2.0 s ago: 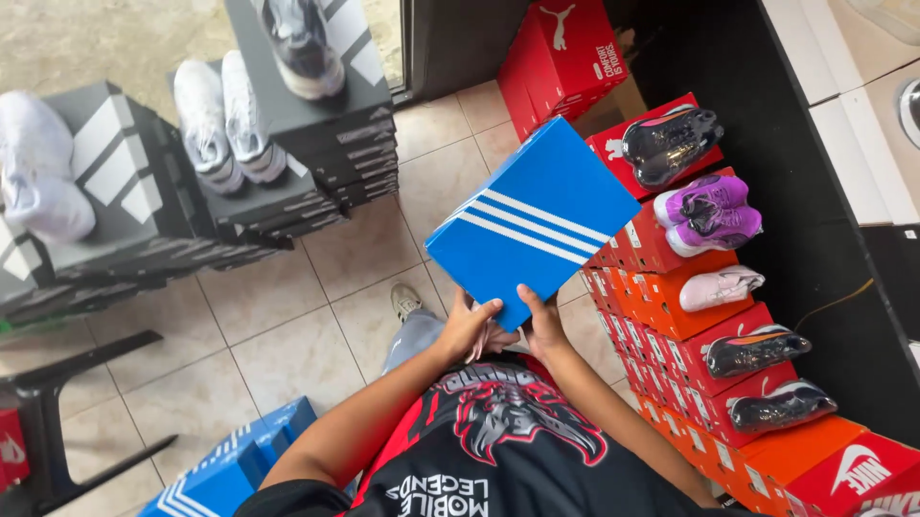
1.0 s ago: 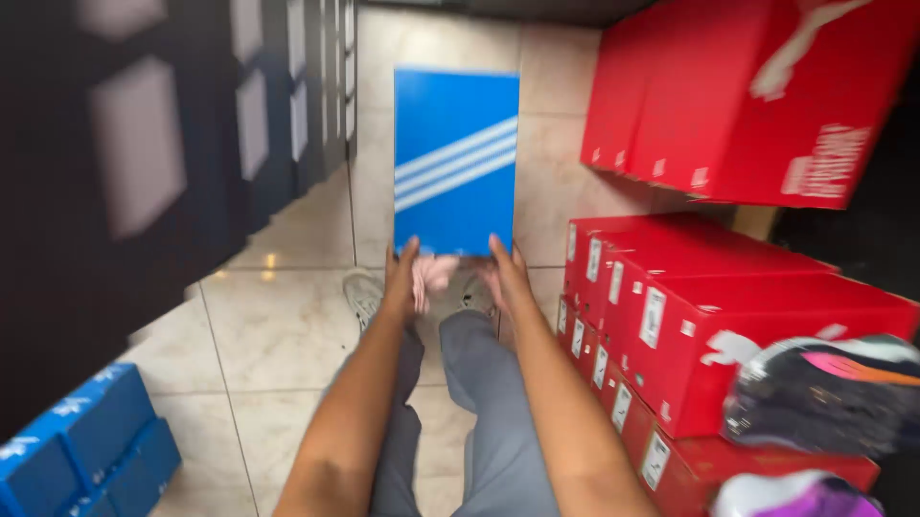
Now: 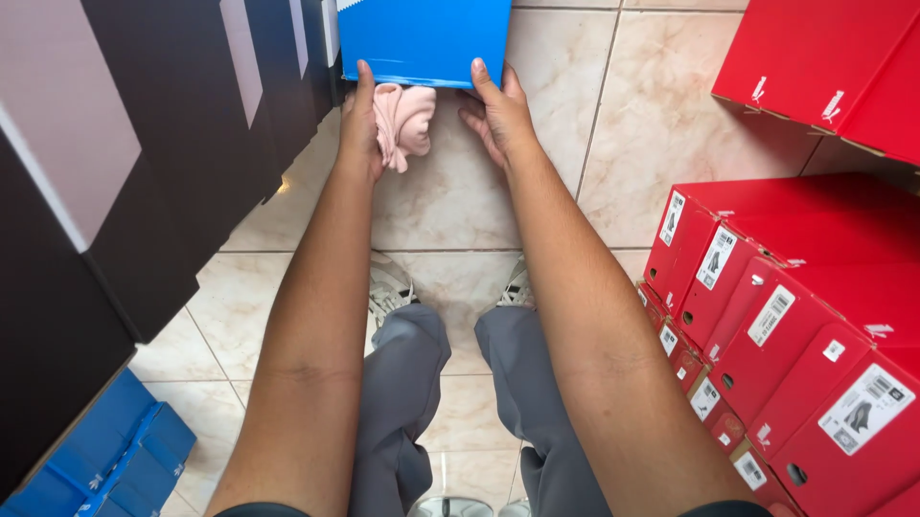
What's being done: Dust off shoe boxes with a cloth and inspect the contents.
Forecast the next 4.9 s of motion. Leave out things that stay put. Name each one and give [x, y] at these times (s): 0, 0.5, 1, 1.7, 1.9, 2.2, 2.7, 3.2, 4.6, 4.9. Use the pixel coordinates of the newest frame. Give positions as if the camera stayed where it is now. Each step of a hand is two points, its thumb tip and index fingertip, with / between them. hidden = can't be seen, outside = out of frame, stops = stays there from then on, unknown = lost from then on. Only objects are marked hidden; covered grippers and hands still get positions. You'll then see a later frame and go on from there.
blue Adidas shoe box: [424, 37] outside outside outside outside hidden hidden hidden hidden hidden
pink cloth: [404, 122] [396, 152] outside outside outside outside outside outside outside outside
left hand: [360, 66]/[396, 86] [373, 124]/[363, 108] outside/[320, 477] outside outside outside outside outside outside outside
right hand: [483, 62]/[488, 53] [474, 146]/[482, 127] outside/[435, 478] outside outside outside outside outside outside outside

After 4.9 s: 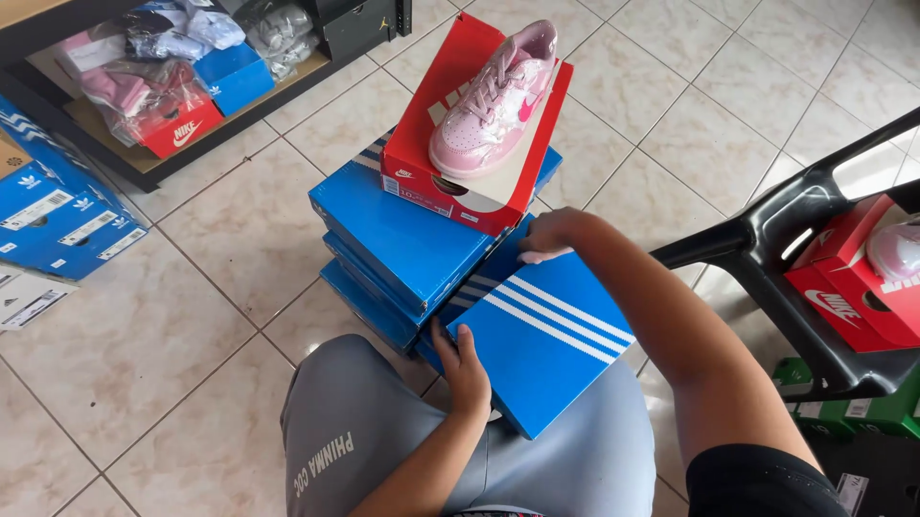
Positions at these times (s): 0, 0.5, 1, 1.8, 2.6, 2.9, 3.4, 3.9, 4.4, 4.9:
pink cloth: [543, 253] [554, 270] [575, 259] [528, 341] [530, 307] [613, 272] [600, 279] [623, 288] [585, 391] [588, 364]
blue Adidas shoe box: [543, 330] [555, 350] [564, 347] [572, 339] [564, 328] [553, 325] [554, 320] [547, 317] [552, 306] [547, 304]
left hand: [463, 324]/[438, 318] [473, 329]/[436, 324] [477, 330]/[434, 319] [470, 335]/[469, 326] [470, 339]/[463, 328] [469, 342]/[470, 319] [463, 339]/[463, 318] [466, 341]/[463, 319] [553, 319]/[564, 287] [552, 314]/[557, 283]
right hand: [518, 262]/[534, 260] [526, 269]/[546, 277] [544, 264]/[564, 268] [516, 372]/[502, 326] [517, 335]/[511, 290] [580, 300]/[586, 256] [561, 309]/[572, 266] [582, 303]/[595, 265] [598, 379]/[569, 383] [591, 351]/[602, 344]

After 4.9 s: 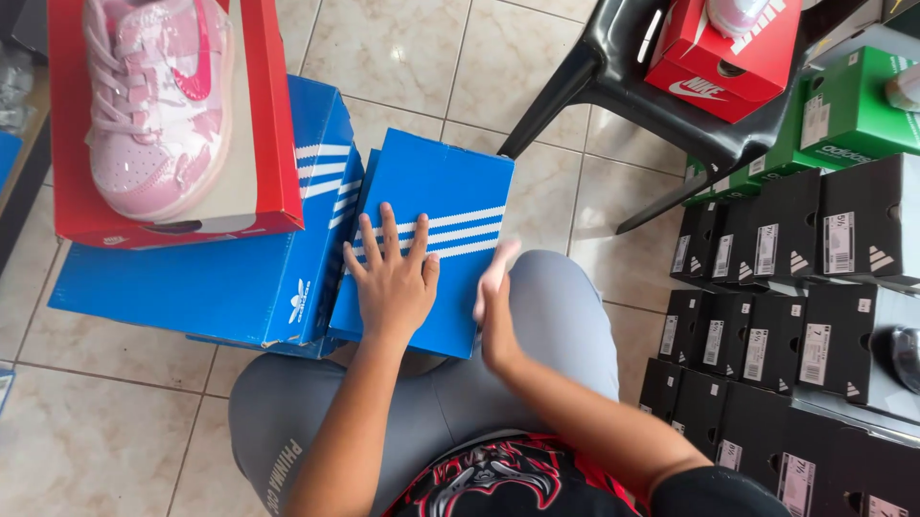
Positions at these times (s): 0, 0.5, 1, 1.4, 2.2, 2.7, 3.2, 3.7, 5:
pink cloth: [494, 279] [502, 151] [420, 127] [443, 188] [407, 310] [394, 325] [376, 309] [357, 296] [456, 200]
left hand: [434, 253]/[426, 216] [433, 250]/[426, 214] [431, 251]/[423, 215] [401, 248]/[370, 207] [388, 300]/[395, 260] [437, 339]/[426, 307] [394, 316]/[353, 297] [384, 310]/[349, 293] [397, 257]/[390, 227]
right hand: [487, 270]/[504, 248] [494, 134]/[494, 149] [431, 156]/[427, 132] [435, 224]/[442, 187] [400, 355]/[382, 299] [424, 206]/[429, 155] [431, 202]/[452, 149] [430, 200]/[451, 148] [450, 234]/[439, 190]

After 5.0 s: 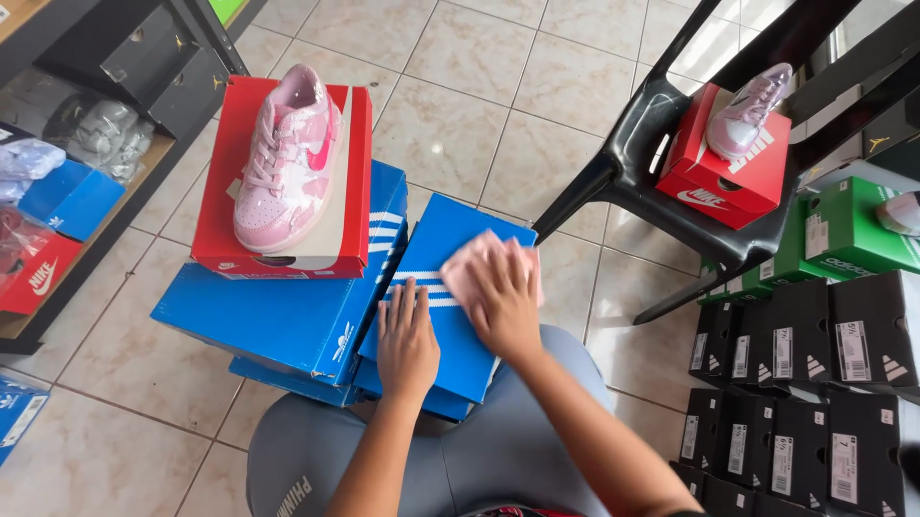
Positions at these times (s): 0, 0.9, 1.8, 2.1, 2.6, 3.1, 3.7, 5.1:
pink cloth: [486, 270] [536, 261] [486, 284] [483, 227] [433, 296] [409, 265] [460, 265] [584, 250]
blue Adidas shoe box: [453, 294] [453, 293] [448, 294] [444, 296] [448, 291] [459, 293] [445, 293] [490, 316]
left hand: [428, 315]/[425, 287] [448, 312]/[437, 283] [442, 313]/[425, 282] [440, 316]/[407, 275] [468, 338]/[456, 300] [432, 282]/[397, 267] [467, 294]/[450, 239] [607, 297]/[620, 256]
right hand: [477, 300]/[472, 260] [525, 269]/[539, 249] [456, 320]/[454, 275] [460, 269]/[453, 230] [477, 296]/[488, 245] [480, 290]/[523, 250] [509, 289]/[518, 252] [625, 340]/[605, 330]

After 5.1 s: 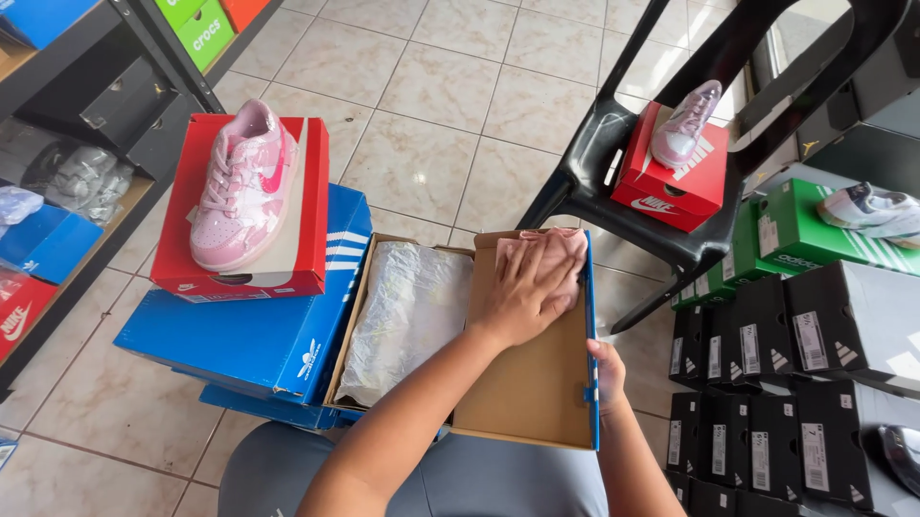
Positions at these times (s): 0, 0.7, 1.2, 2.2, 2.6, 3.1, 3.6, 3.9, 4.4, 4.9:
pink cloth: [543, 261] [556, 341] [548, 314] [543, 290] [525, 379] [529, 398] [550, 297] [546, 291] [359, 413] [388, 493]
blue Adidas shoe box: [463, 333] [467, 335] [463, 342] [461, 346] [461, 350] [459, 351] [462, 350] [457, 348] [441, 339] [404, 340]
left hand: [569, 305]/[577, 265] [574, 386]/[594, 338] [566, 358]/[587, 318] [560, 339]/[575, 304] [527, 414]/[555, 389] [514, 447]/[547, 432] [572, 351]/[583, 314] [564, 335]/[575, 298] [346, 431]/[364, 400] [368, 432]/[376, 417]
right hand: [598, 350]/[578, 341] [592, 347]/[580, 356] [596, 344]/[590, 358] [600, 326]/[574, 326] [594, 325]/[569, 324] [592, 325]/[572, 326] [596, 320]/[570, 318] [598, 324]/[572, 322] [537, 319]/[535, 267] [455, 283]/[464, 268]

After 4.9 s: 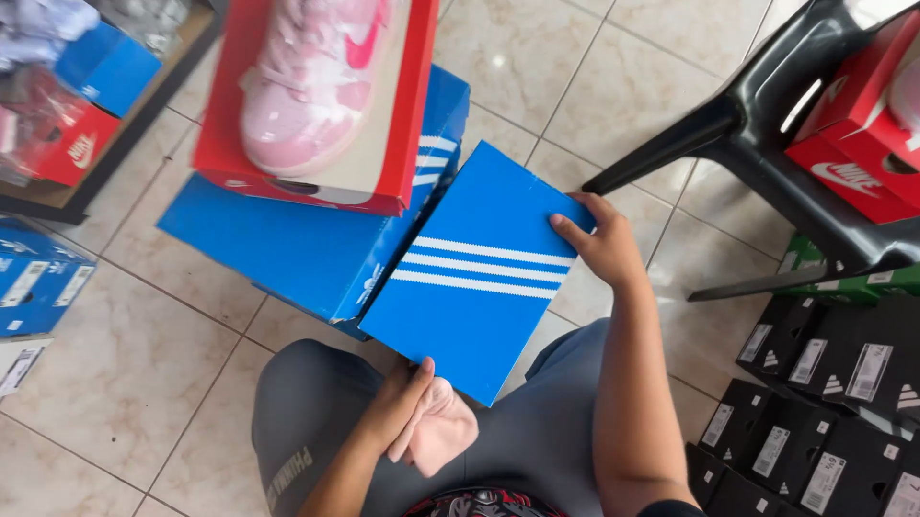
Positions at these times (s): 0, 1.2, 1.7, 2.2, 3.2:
pink cloth: [436, 428] hidden hidden hidden outside
blue Adidas shoe box: [479, 273] outside hidden outside outside

